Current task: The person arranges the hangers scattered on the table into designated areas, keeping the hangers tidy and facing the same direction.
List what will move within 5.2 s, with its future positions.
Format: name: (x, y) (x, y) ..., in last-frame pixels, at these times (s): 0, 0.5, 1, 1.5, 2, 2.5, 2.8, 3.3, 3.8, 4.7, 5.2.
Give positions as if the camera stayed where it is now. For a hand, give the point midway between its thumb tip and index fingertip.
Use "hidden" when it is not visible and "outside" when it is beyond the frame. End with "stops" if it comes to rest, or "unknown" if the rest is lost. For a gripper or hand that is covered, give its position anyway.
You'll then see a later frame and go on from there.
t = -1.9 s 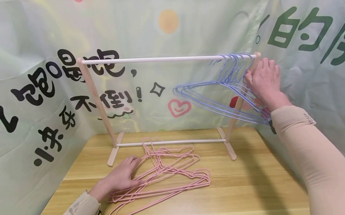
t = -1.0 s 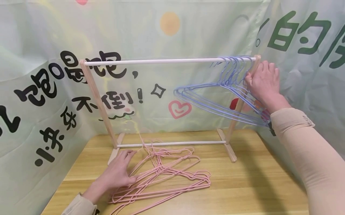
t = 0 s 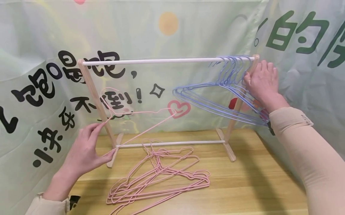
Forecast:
pink wire hanger: (120, 127) (102, 108) (95, 99) (98, 102) stops
left hand: (111, 137) (97, 117) (91, 105) (93, 107) (92, 110) (93, 113) (98, 121) (119, 140) (138, 157) (145, 173) (142, 172)

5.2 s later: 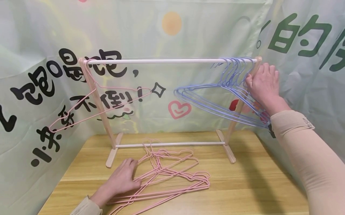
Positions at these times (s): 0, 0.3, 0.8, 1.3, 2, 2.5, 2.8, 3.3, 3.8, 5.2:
pink wire hanger: (155, 164) (154, 163) (155, 156) (153, 149) (137, 123) (114, 103) (107, 95) (104, 97) (105, 101) (105, 100)
left hand: (141, 172) (142, 170) (144, 166) (142, 158) (123, 135) (103, 113) (96, 105) (93, 107) (93, 110) (91, 112)

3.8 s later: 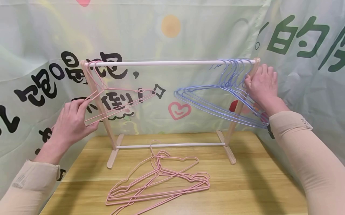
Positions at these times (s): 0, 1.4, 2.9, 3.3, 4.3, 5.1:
left hand: (94, 111) (92, 113) (143, 164) (145, 173) (143, 176) (141, 171)

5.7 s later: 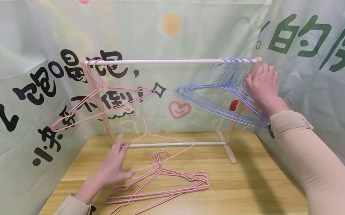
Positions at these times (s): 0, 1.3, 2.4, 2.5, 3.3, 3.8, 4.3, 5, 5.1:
pink wire hanger: (149, 149) (113, 100) (112, 101) stops
left hand: (136, 158) (101, 111) (98, 108) (97, 108) (96, 112) (94, 113) (101, 124) (138, 158) (142, 163)

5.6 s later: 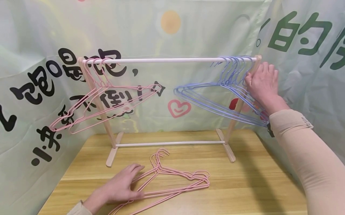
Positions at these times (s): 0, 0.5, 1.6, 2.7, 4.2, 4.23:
pink wire hanger: (158, 181) (159, 180) (160, 179) (158, 168) (118, 107) (117, 106)
left hand: (147, 181) (146, 187) (146, 185) (140, 175) (104, 122) (104, 121)

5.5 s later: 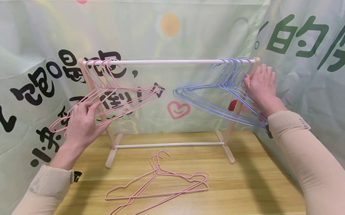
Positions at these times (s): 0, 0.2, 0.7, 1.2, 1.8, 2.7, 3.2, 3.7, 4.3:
left hand: (105, 114) (106, 114) (108, 114) (105, 114) (117, 137) (140, 173) (141, 186) (140, 190) (141, 190)

